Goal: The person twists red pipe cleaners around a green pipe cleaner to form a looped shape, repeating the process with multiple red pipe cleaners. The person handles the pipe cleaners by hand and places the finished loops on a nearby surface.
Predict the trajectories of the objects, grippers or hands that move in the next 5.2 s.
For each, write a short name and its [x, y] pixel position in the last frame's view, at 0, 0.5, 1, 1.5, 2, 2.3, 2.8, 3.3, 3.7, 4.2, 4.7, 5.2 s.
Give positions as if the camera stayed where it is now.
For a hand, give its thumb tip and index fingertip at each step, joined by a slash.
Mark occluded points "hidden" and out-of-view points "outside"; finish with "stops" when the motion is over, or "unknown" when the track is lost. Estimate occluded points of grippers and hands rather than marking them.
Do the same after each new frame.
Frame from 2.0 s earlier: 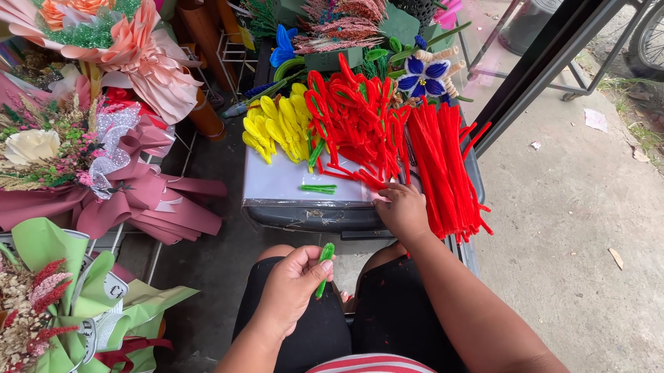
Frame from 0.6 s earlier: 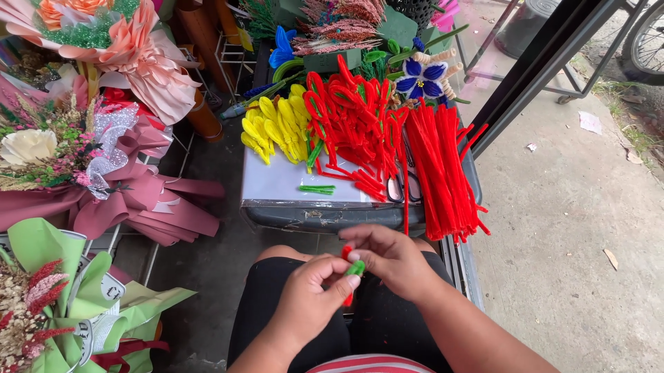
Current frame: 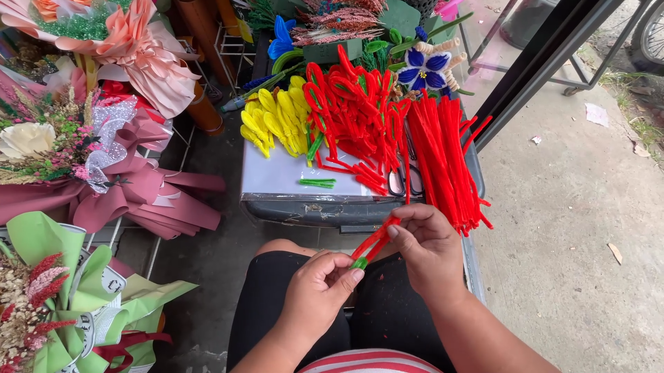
folded green pipe cleaner: [359, 265] [363, 268] [350, 296] [333, 282] [317, 270] [322, 277] [332, 288] hidden hidden hidden hidden hidden
short folded red pipe cleaner: [373, 242] [363, 266] [352, 279] [349, 260] [317, 255] [329, 267] [336, 270] [341, 271] [350, 283] stops
short folded red pipe cleaner: [370, 185] [370, 185] [370, 185] [370, 185] [370, 185] [367, 181] [369, 179] [345, 253] [355, 261] [370, 246] [359, 272] [356, 288]
left hand: [360, 272]/[356, 269] [362, 272]/[359, 274] [359, 269]/[355, 266] [346, 255]/[347, 248] [309, 241]/[326, 245] [328, 254]/[344, 256] [333, 255]/[347, 257] [342, 262]/[351, 255] [353, 270]/[356, 266] [352, 270]/[363, 267] [359, 275]/[359, 292] [357, 269]/[362, 281]
right hand: [391, 229]/[395, 215] [367, 253]/[370, 236] [363, 259]/[359, 255] [344, 276]/[338, 284] [340, 283]/[339, 272] [371, 200]/[367, 188] [375, 189]/[376, 186] [358, 254]/[359, 239] [357, 254]/[353, 247] [384, 232]/[383, 222] [362, 257]/[366, 242] [359, 262]/[356, 259]

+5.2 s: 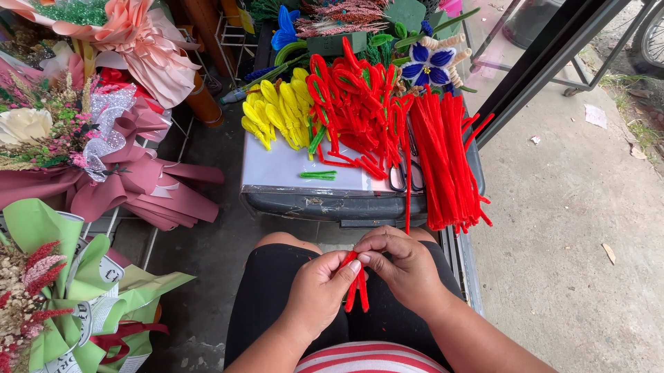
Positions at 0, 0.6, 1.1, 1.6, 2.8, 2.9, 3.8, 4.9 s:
short folded red pipe cleaner: [353, 281] [347, 257] [341, 255] [338, 261] [357, 272] [357, 272] [352, 266] [361, 273]
short folded red pipe cleaner: [361, 280] [351, 253] [347, 253] [345, 257] [363, 271] [363, 271] [356, 265] [365, 273]
long red pipe cleaner: [408, 180] [408, 180] [408, 180] [407, 185] [413, 307] [410, 310] [392, 295] [397, 283]
left hand: [358, 263]/[363, 275] [346, 241]/[356, 234] [339, 244]/[355, 245] [336, 245]/[353, 250] [360, 260]/[371, 259] [359, 259]/[370, 259] [354, 259]/[364, 255] [365, 270]/[366, 277]
right hand: [360, 256]/[357, 252] [346, 262]/[330, 255] [346, 268]/[340, 264] [404, 223]/[405, 217] [377, 276]/[379, 269] [376, 278]/[375, 272] [365, 287]/[373, 269] [367, 282]/[369, 265]

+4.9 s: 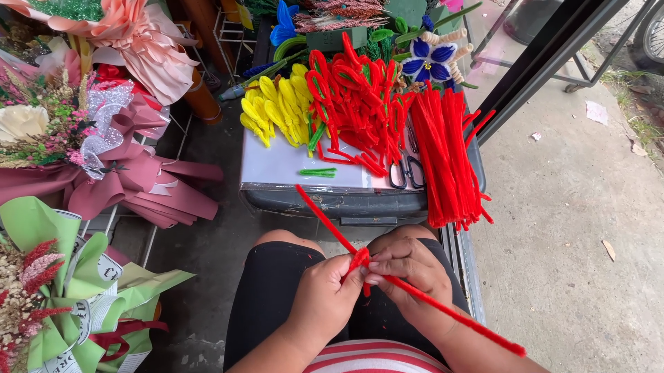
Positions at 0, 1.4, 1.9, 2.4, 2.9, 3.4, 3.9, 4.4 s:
folded green pipe cleaner: hidden [356, 299] [354, 304] [351, 308] [347, 311] hidden hidden hidden
short folded red pipe cleaner: [362, 271] [365, 291] [358, 301] [356, 304] [355, 307] [354, 285] [354, 266] [353, 265]
short folded red pipe cleaner: [366, 273] [370, 294] [362, 304] [361, 307] [360, 310] [360, 286] [360, 265] [356, 262]
long red pipe cleaner: [399, 283] [376, 245] [375, 262] [377, 260] [373, 269] [372, 261] [358, 239] [351, 232]
left hand: [366, 268]/[367, 276] [373, 264]/[386, 275] [372, 268]/[384, 285] [362, 282]/[361, 285] [371, 277]/[380, 296] [378, 283]/[370, 300] [350, 239]/[366, 238] [349, 237]/[364, 233]
right hand: [368, 281]/[371, 263] [380, 256]/[383, 234] [385, 268]/[375, 262] [373, 268]/[385, 274] [392, 274]/[380, 249] [376, 269]/[386, 271] [369, 250]/[373, 254] [354, 252]/[344, 254]

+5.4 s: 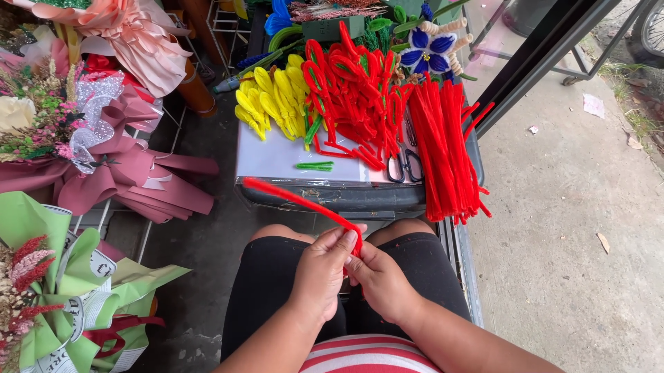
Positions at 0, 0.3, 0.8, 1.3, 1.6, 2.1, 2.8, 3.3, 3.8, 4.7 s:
folded green pipe cleaner: hidden hidden [349, 251] [359, 240] [359, 244] [361, 242] [356, 239] [349, 238] [342, 236] [333, 240]
short folded red pipe cleaner: [352, 255] [354, 251] [348, 257] [359, 241] [359, 245] [362, 243] [356, 241] [349, 234] [344, 237] [337, 240]
short folded red pipe cleaner: [356, 251] [359, 249] [345, 262] [353, 241] [354, 245] [366, 242] [360, 239] [352, 232] [347, 234] [338, 236]
long red pipe cleaner: [352, 229] [348, 226] [347, 225] [355, 223] [351, 227] [359, 229] [356, 232] [344, 224] [338, 228] [332, 235]
left hand: [352, 232]/[364, 227] [351, 230]/[363, 228] [350, 231]/[358, 226] [341, 239]/[344, 233] [335, 228]/[341, 219] [352, 243]/[349, 244] [365, 244]/[360, 240] [354, 232]/[356, 233] [359, 238]/[359, 239] [352, 235]/[355, 230]
right hand: [345, 256]/[344, 266] [345, 258]/[340, 268] [350, 254]/[336, 260] [358, 248]/[348, 260] [361, 254]/[350, 265] [360, 253]/[351, 264] [358, 254]/[355, 270] [357, 253]/[354, 266] [355, 262]/[358, 253] [369, 243]/[373, 239]

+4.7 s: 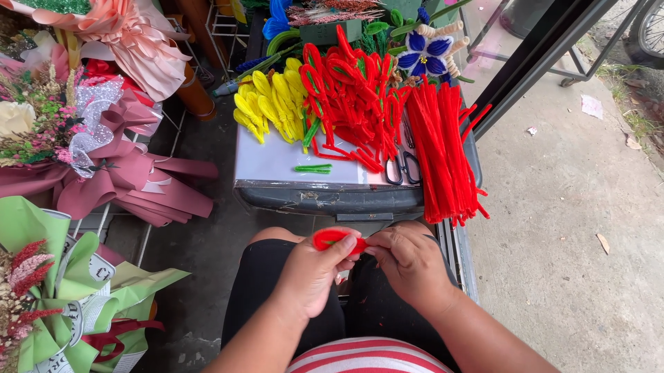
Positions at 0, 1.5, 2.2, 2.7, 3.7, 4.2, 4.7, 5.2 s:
short folded red pipe cleaner: [335, 242] hidden hidden hidden hidden [352, 300] [353, 305] [354, 311]
short folded red pipe cleaner: [336, 238] hidden hidden hidden hidden [353, 304] [354, 309] [355, 315]
long red pipe cleaner: [330, 237] [370, 263] [353, 252] [364, 266] [373, 269] [363, 284] [371, 267] [371, 297]
left hand: [350, 237]/[354, 232] [366, 267]/[363, 288] [361, 272]/[357, 291] [357, 273]/[349, 285] [372, 280]/[369, 295] [373, 280]/[378, 294] [361, 276]/[358, 279] [380, 291]/[380, 313]
right hand: [368, 245]/[371, 241] [369, 260]/[370, 258] [363, 266]/[360, 258] [370, 266]/[362, 260] [379, 276]/[383, 275] [384, 280]/[377, 268] [378, 266]/[375, 264] [394, 294]/[379, 273]

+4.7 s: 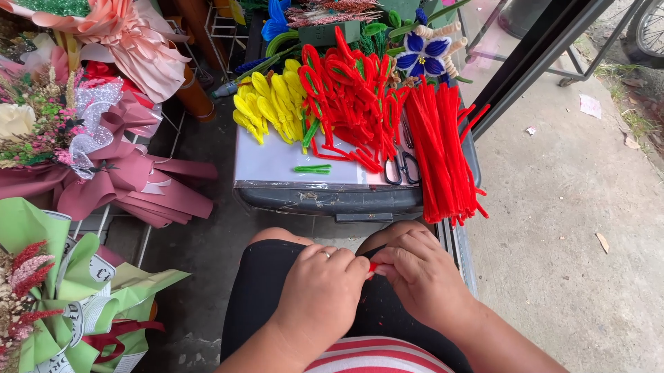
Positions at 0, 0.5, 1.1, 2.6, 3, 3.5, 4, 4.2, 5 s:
folded green pipe cleaner: hidden hidden hidden hidden hidden hidden [344, 312] [348, 292] [359, 233]
short folded red pipe cleaner: [354, 305] [355, 310] hidden hidden [354, 303] [352, 307] [350, 312] [353, 313] [362, 233]
short folded red pipe cleaner: [355, 309] [356, 314] hidden hidden [355, 307] [353, 311] [351, 316] [354, 317] [364, 229]
long red pipe cleaner: [371, 267] [372, 297] [377, 270] [384, 276] [363, 294] [376, 276] [359, 309] [361, 308] [367, 234]
left hand: [362, 276]/[359, 279] [380, 291]/[381, 313] [374, 281]/[372, 300] [378, 283]/[365, 289] [374, 282]/[379, 302] [369, 282]/[359, 290] [376, 289]/[380, 312] [376, 294]/[377, 317] [331, 243]/[339, 230]
right hand: [379, 266]/[376, 265] [395, 294]/[379, 273] [387, 277]/[389, 256] [390, 273]/[391, 275] [392, 281]/[399, 266] [390, 269]/[380, 269] [388, 292]/[385, 274] [389, 292]/[384, 279] [393, 251]/[393, 244]

